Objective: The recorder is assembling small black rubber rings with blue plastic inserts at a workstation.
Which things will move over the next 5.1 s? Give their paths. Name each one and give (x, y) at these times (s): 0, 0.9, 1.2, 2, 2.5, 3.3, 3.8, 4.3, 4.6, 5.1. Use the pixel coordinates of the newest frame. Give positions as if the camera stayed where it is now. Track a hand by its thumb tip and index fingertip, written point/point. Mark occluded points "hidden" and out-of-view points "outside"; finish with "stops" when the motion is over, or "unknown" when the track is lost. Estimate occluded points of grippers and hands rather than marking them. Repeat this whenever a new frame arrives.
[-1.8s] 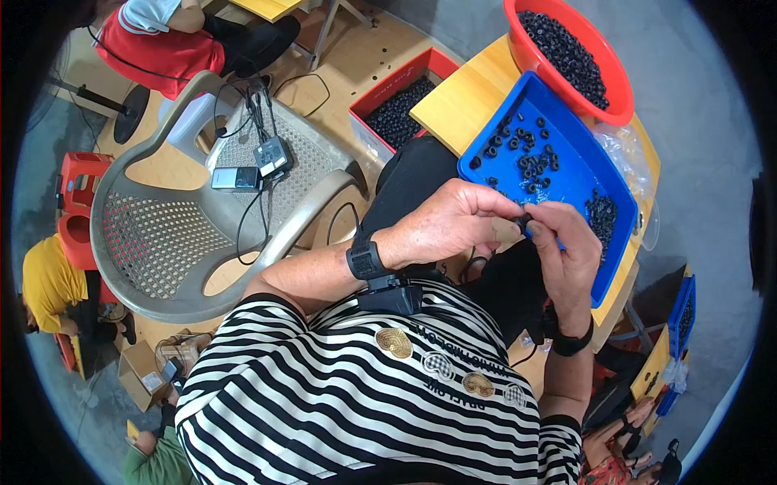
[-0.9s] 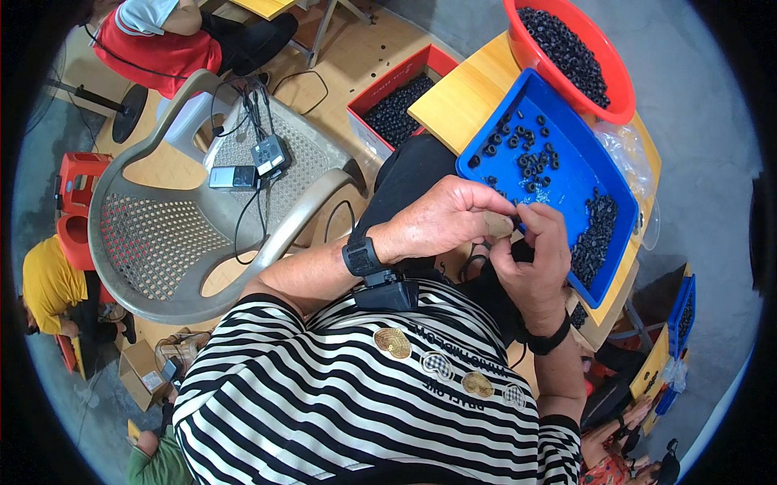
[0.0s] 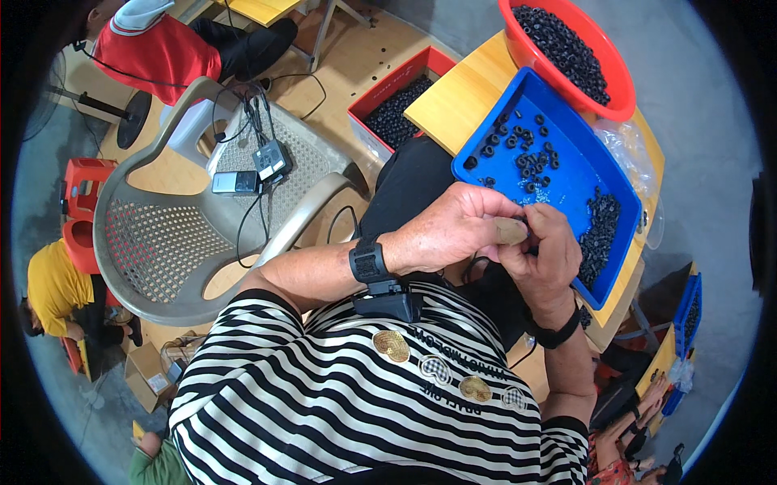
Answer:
black ring assembly: (527, 228) (636, 239) (655, 233) hidden hidden hidden hidden hidden hidden hidden
small black rubber ring: hidden hidden hidden hidden (550, 178) (541, 224) (527, 225) (528, 212) (535, 210) (539, 217)
left hand: (523, 226)/(529, 228) (510, 232)/(522, 233) (503, 225)/(511, 228) (503, 221)/(513, 224) (503, 212)/(513, 216) (538, 216)/(535, 228) (519, 219)/(525, 224) (516, 208)/(526, 212) (525, 202)/(533, 209) (529, 209)/(536, 218)
right hand: (506, 224)/(528, 212) (628, 244)/(642, 233) (653, 238)/(661, 230) (560, 204)/(561, 183) (552, 190)/(551, 174) (535, 240)/(543, 207) (576, 209)/(574, 193) (571, 205)/(572, 202) (574, 215)/(574, 201) (544, 227)/(549, 214)

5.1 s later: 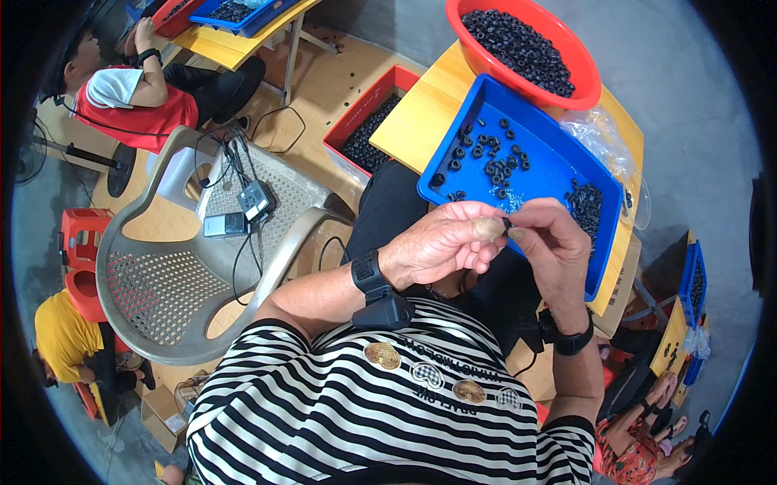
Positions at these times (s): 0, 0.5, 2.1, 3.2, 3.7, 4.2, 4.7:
small black rubber ring: (506, 224) (508, 221) (481, 222) (491, 221) (503, 237) (495, 236) (493, 233)
small black rubber ring: hidden hidden hidden (527, 211) (517, 235) (509, 239) (505, 240)
left hand: (494, 219)/(504, 225) (491, 212)/(502, 226) (479, 239)/(486, 215) (488, 238)/(494, 213) (499, 251)/(504, 229) (493, 252)/(497, 229) (491, 251)/(497, 223)
right hand: (512, 233)/(515, 220) (508, 233)/(512, 214) (530, 178)/(529, 171) (532, 212)/(524, 195) (519, 240)/(520, 221) (516, 240)/(513, 224) (513, 237)/(507, 222)

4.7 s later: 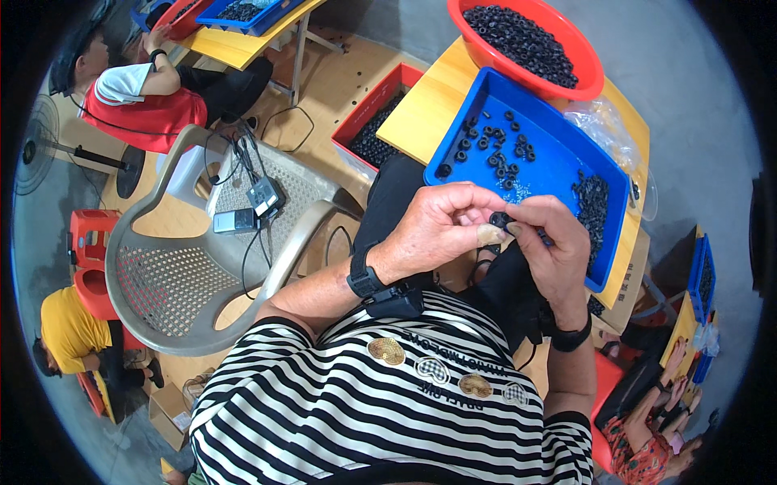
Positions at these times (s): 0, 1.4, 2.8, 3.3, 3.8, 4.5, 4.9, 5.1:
small black rubber ring: (511, 226) (528, 214) (510, 228) (507, 225) (504, 227) stops
left hand: (497, 238)/(503, 210) (495, 236)/(501, 214) (489, 235)/(505, 216) (484, 229)/(500, 212) (480, 230)/(498, 216) (483, 236)/(500, 218) (482, 237)/(502, 220) (488, 242)/(504, 222)
right hand: (519, 223)/(512, 207) (529, 214)/(534, 210) (522, 224)/(522, 226) (521, 219)/(517, 225) (518, 219)/(517, 229) (521, 221)/(484, 223) (520, 222)/(477, 223) (517, 221)/(474, 218)

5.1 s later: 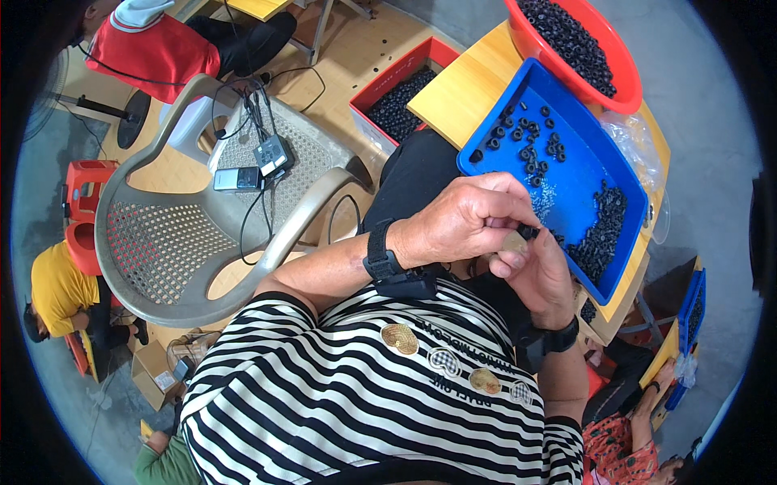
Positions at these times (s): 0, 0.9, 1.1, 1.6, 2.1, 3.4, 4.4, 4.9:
small black rubber ring: (524, 230) (533, 236) (533, 230) (517, 210) (513, 211) (509, 212) (506, 212) (518, 204)
small black rubber ring: (533, 234) (543, 240) (543, 235) (529, 216) (525, 218) (526, 214) (514, 214) hidden
left hand: (516, 240)/(536, 223) (532, 254)/(542, 225) (532, 247)/(542, 220) (515, 228)/(530, 203) (513, 229)/(525, 201) (507, 233)/(522, 202) (495, 216)/(506, 202) (503, 191)/(509, 186)
right hand: (549, 224)/(503, 212) (557, 237)/(517, 221) (558, 232)/(516, 213) (547, 216)/(509, 200) (540, 216)/(509, 212) (524, 224)/(534, 206) (517, 224)/(522, 211) (491, 211)/(519, 189)

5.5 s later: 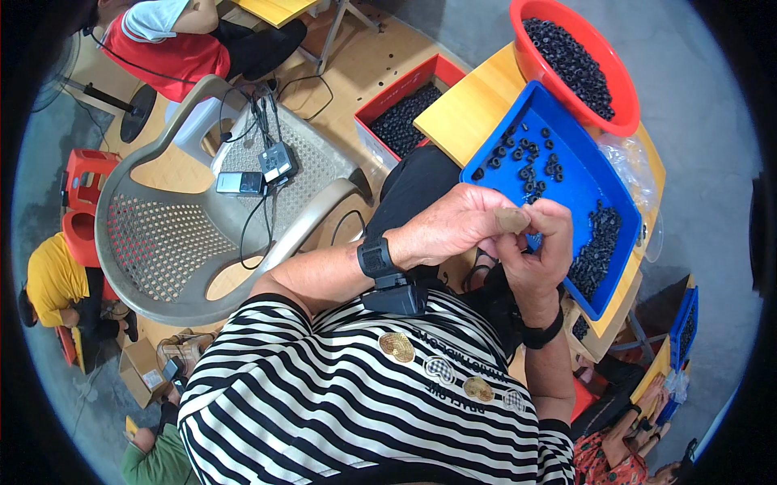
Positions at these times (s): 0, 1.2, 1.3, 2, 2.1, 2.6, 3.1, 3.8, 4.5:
small black rubber ring: hidden (530, 232) (530, 232) (569, 220) (598, 220) hidden hidden hidden hidden
small black rubber ring: hidden (536, 235) (536, 235) (573, 216) (601, 216) hidden hidden hidden hidden
small black rubber ring: hidden hidden hidden hidden hidden hidden hidden (555, 190) (537, 206)
left hand: (523, 215)/(525, 235) (526, 237)/(526, 253) (526, 236)/(526, 252) (520, 226)/(530, 230) (512, 228)/(522, 232) (507, 216)/(516, 218) (500, 215)/(510, 218) (504, 211)/(515, 209) (512, 234)/(519, 236)
right hand: (505, 222)/(527, 207) (500, 241)/(536, 218) (501, 240)/(537, 218) (560, 227)/(574, 206) (587, 228)/(601, 210) (654, 239)/(661, 230) (555, 205)/(557, 189) (559, 202)/(565, 188) (568, 220)/(571, 203)

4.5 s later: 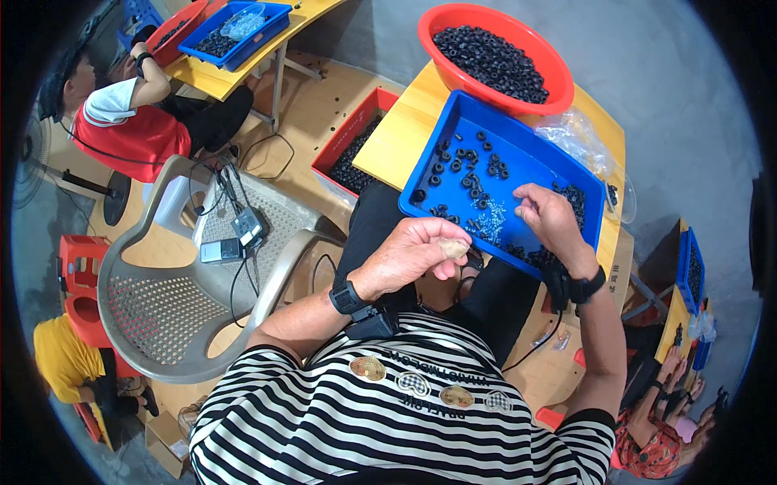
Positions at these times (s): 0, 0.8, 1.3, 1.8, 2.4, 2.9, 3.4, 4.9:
small black rubber ring: (480, 209) (457, 237) (470, 239) (468, 246) (458, 238) (459, 243) (462, 248) (443, 237)
left hand: (459, 243)/(469, 242) (456, 244)/(464, 233) (473, 251)/(479, 233) (470, 263)/(474, 239) (461, 256)/(464, 232) (464, 260)/(464, 234) (461, 257)/(465, 235) (441, 248)/(450, 232)
right hand: (522, 211)/(520, 194) (512, 206)/(514, 201) (507, 236)/(510, 226) (488, 253)/(493, 246) (489, 249)/(492, 241) (481, 253)/(483, 243) (485, 251)/(490, 245) (523, 224)/(524, 211)

